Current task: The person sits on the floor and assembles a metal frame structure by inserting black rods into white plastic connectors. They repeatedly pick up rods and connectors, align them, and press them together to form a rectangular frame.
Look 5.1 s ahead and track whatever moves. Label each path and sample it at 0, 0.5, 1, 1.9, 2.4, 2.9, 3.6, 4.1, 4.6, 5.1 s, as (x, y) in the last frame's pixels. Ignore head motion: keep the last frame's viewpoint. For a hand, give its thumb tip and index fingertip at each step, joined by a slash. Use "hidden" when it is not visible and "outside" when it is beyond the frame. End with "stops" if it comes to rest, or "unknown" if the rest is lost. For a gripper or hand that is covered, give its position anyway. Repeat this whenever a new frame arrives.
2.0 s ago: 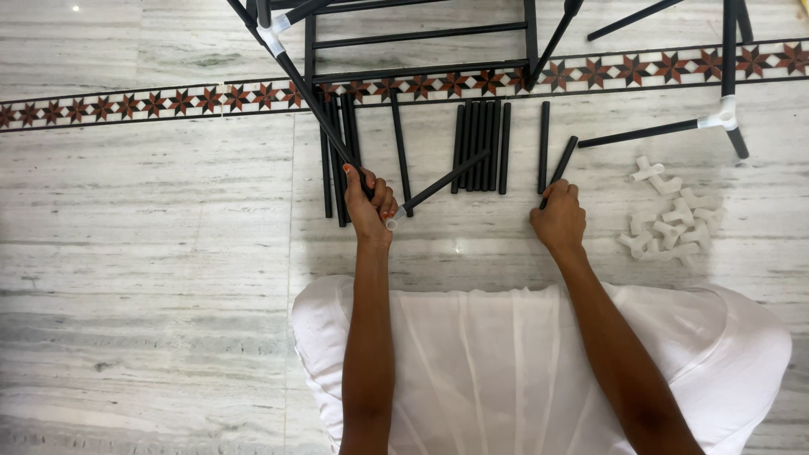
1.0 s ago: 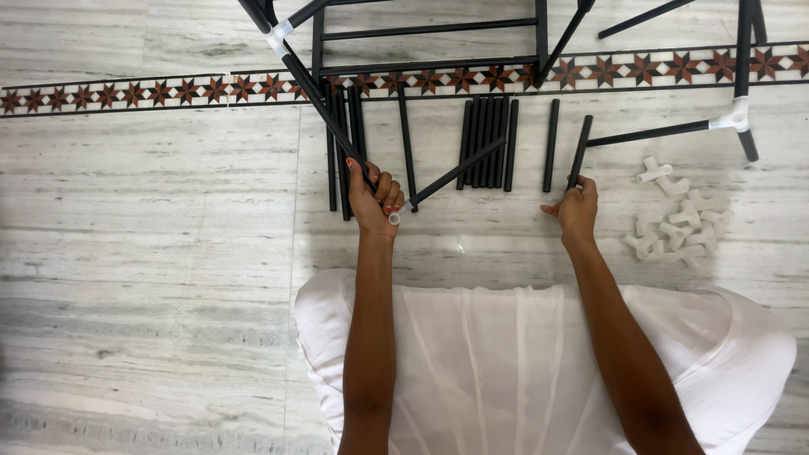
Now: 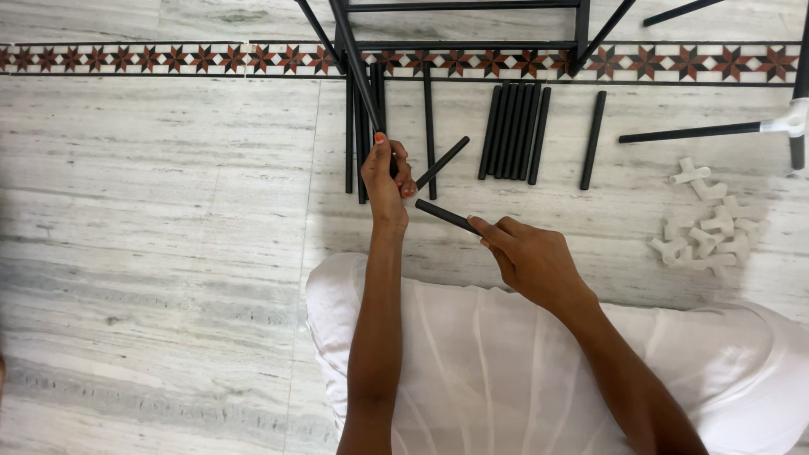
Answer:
black rod frame with white corner connectors: (364, 88) (426, 68) (433, 68) (489, 89) (391, 83) (383, 77) (567, 126) (582, 82) (546, 145) (545, 186)
short black rod: (455, 220) (451, 231) (452, 233) (463, 235) (493, 240) (455, 258) (452, 264) (438, 177) (373, 132) (415, 94)
left hand: (378, 137)/(403, 161) (407, 144)/(414, 180) (410, 149)/(415, 183) (432, 168)/(442, 194) (391, 140)/(411, 173) (385, 137)/(399, 177) (503, 167)/(479, 150) (450, 142)/(445, 120) (397, 149)/(410, 127) (422, 142)/(428, 130)
right hand: (490, 242)/(472, 218) (483, 254)/(466, 232) (480, 259)/(468, 233) (477, 245)/(468, 247) (582, 151)/(550, 163) (590, 152)/(563, 161) (658, 158)/(674, 131) (710, 134)/(703, 114) (721, 167)/(691, 147) (724, 143)/(679, 161)

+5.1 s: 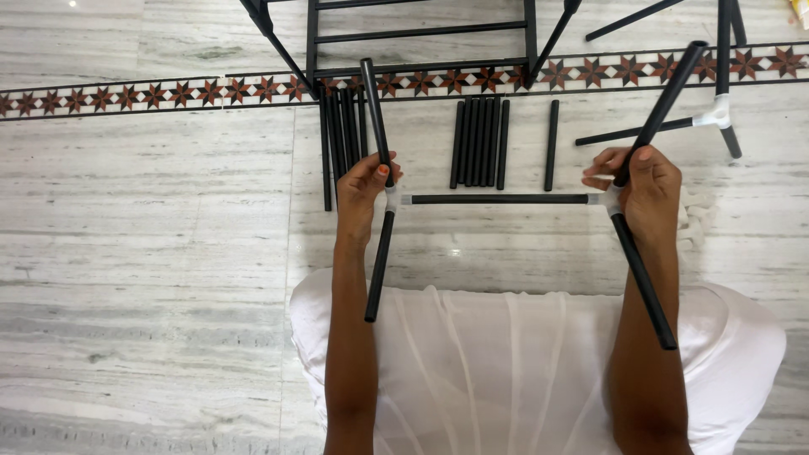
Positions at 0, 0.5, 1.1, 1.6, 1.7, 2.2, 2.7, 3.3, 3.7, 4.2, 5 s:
black rod frame with white corner connectors: (501, 198) (490, 199) (484, 203) (448, 178) (431, 163) (464, 157) (465, 181) (499, 187) (496, 158) stops
short black rod: (377, 121) (377, 117) (364, 118) (328, 123) (324, 144) (371, 157) (384, 143) (412, 145) (403, 139) (408, 134) (412, 136)
left hand: (387, 164)/(393, 153) (390, 170)/(390, 153) (373, 158)/(380, 185) (332, 159)/(352, 182) (309, 168)/(340, 194) (360, 161)/(383, 150) (405, 208)/(376, 193) (429, 213)/(416, 222) (427, 194)/(412, 192) (424, 186)/(414, 184) (445, 249)/(418, 241)
right hand: (646, 151)/(615, 169) (628, 147)/(599, 167) (625, 144)/(596, 166) (581, 153)/(571, 144) (571, 162)/(566, 149) (552, 209)/(567, 223) (548, 240)/(566, 246) (574, 248)/(590, 255) (569, 210)/(589, 220) (567, 203)/(590, 203) (623, 209)/(635, 215)

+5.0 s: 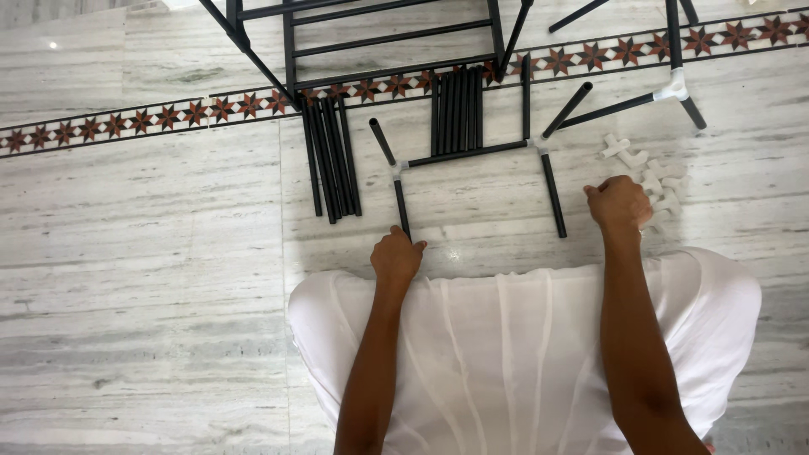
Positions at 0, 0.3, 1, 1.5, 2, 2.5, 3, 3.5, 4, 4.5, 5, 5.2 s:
black rod frame with white corner connectors: (468, 154) (470, 153) (473, 156) (469, 155) (469, 155) (469, 169) (475, 162) (473, 159) (472, 158) (472, 155) (474, 165) (484, 165)
short black rod: (383, 142) (385, 141) (389, 148) (388, 150) (388, 150) (395, 167) (397, 164) (396, 166) (396, 167) (397, 163) (402, 178) (419, 182)
white plastic connector: hidden hidden hidden (639, 174) (518, 193) (483, 209) (543, 202) (596, 195) (596, 193) (609, 183) (516, 180) (484, 197)
left hand: (424, 246)/(398, 241) (424, 247)/(403, 239) (415, 218)/(400, 250) (403, 211)/(390, 208) (399, 182)/(359, 156) (405, 169)/(389, 159) (443, 252)/(401, 214) (430, 261)/(402, 214) (427, 260)/(400, 215) (432, 225)/(389, 208) (410, 179)/(410, 167) (423, 185)/(428, 178)
right hand: (586, 193)/(598, 199) (548, 224)/(570, 221) (615, 200)/(636, 176) (608, 169)/(639, 169) (496, 200)/(501, 189) (489, 209)/(485, 198) (568, 224)/(584, 209) (576, 206)/(588, 198) (576, 204)/(589, 195) (587, 173)/(595, 183) (526, 179)/(513, 174) (494, 200)/(480, 184)

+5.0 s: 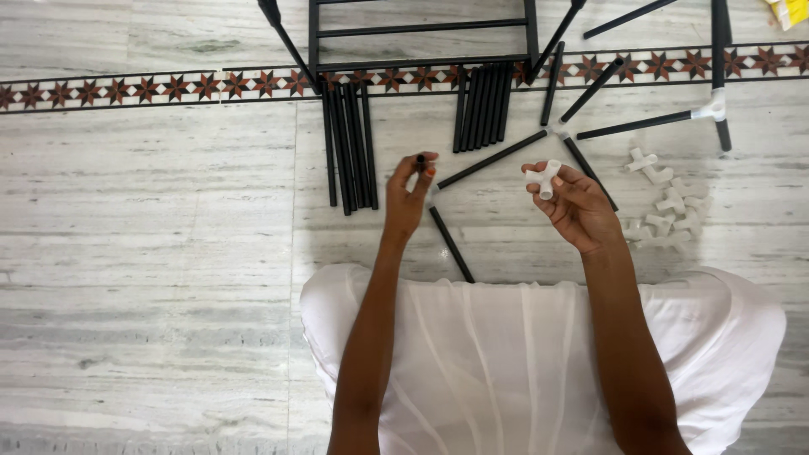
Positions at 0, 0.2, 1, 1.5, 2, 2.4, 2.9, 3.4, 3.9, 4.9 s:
black rod frame with white corner connectors: (493, 159) (503, 161) (543, 148) (544, 149) (548, 148) (543, 153) (550, 156) (537, 144) (503, 161) (536, 153)
short black rod: (422, 166) (440, 170) (443, 175) (442, 174) (444, 177) hidden hidden hidden hidden hidden
white plastic connector: (544, 178) (515, 192) (433, 169) (435, 166) (438, 171) (441, 170) (448, 174) (441, 167) (445, 168) (439, 188)
left hand: (433, 167)/(434, 154) (447, 174)/(453, 167) (449, 176)/(449, 158) (451, 175)/(453, 166) (454, 175)/(451, 155) (453, 177)/(449, 153) (458, 182)/(450, 153) (451, 176)/(447, 149) (439, 179)/(442, 175) (451, 177)/(448, 196)
right hand: (555, 178)/(542, 172) (526, 196)/(512, 178) (441, 162)/(424, 150) (447, 160)/(431, 152) (458, 168)/(448, 157) (460, 166)/(451, 159) (467, 175)/(456, 159) (461, 173)/(453, 154) (460, 189)/(453, 132) (420, 176)/(437, 187)

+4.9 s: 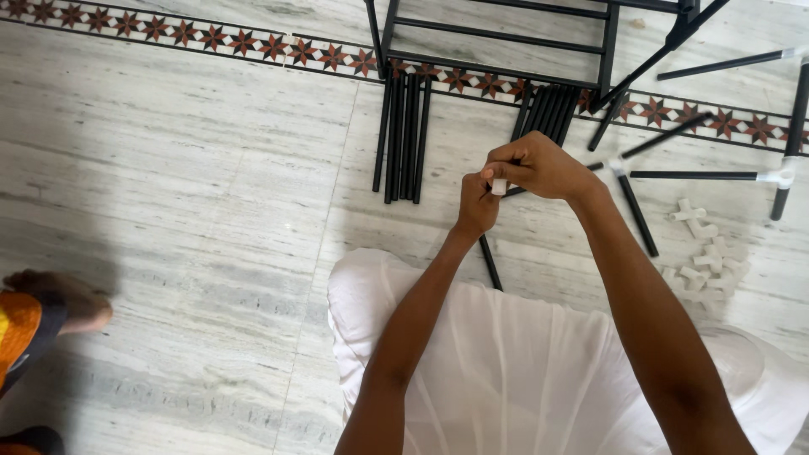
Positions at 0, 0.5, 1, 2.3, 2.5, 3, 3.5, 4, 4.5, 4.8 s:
black rod frame with white corner connectors: (592, 168) (522, 189) (510, 176) (584, 145) (583, 146) (590, 145) (579, 152) (603, 181) (582, 180) (584, 180)
short black rod: hidden (480, 172) (488, 170) (495, 176) (494, 178) (499, 178) (495, 181) hidden hidden hidden
white plastic connector: (499, 186) (540, 141) (536, 151) (498, 171) (498, 177) (503, 181) (511, 169) (500, 188) (508, 193) (486, 175)
left hand: (505, 176)/(497, 195) (497, 157)/(483, 184) (502, 163)/(495, 182) (511, 173)/(515, 160) (508, 175)/(514, 168) (506, 182)/(512, 171) (511, 171)/(515, 172) (509, 175)/(509, 188) (503, 191)/(511, 188) (518, 182)/(517, 162)
right hand: (483, 170)/(497, 184) (565, 140)/(533, 122) (548, 152)/(545, 140) (519, 170)/(496, 158) (508, 172)/(504, 162) (512, 174)/(506, 166) (507, 179)/(533, 150) (478, 157)/(498, 164) (453, 150)/(477, 157) (450, 168)/(478, 145)

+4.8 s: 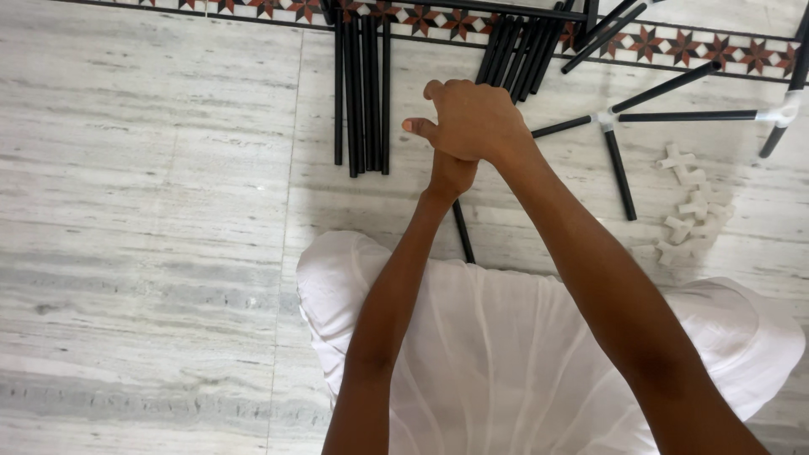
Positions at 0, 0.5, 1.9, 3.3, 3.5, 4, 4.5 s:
black rod frame with white corner connectors: (556, 128) (538, 121) (519, 114) (516, 114) (512, 107) (524, 132) (517, 126)
white plastic connector: (448, 130) (396, 94) (444, 106) (451, 113) (449, 109) (426, 126) (399, 123)
left hand: (483, 134)/(481, 111) (475, 130)/(456, 103) (464, 106)/(442, 92) (459, 120)/(450, 81) (461, 118)/(448, 85) (449, 121)/(431, 107) (423, 115)/(415, 102)
right hand: (406, 127)/(437, 95) (390, 104)/(389, 70) (579, 183)/(613, 132) (449, 212)/(439, 175) (444, 212)/(443, 173) (556, 208)/(551, 181) (667, 177)/(681, 160)

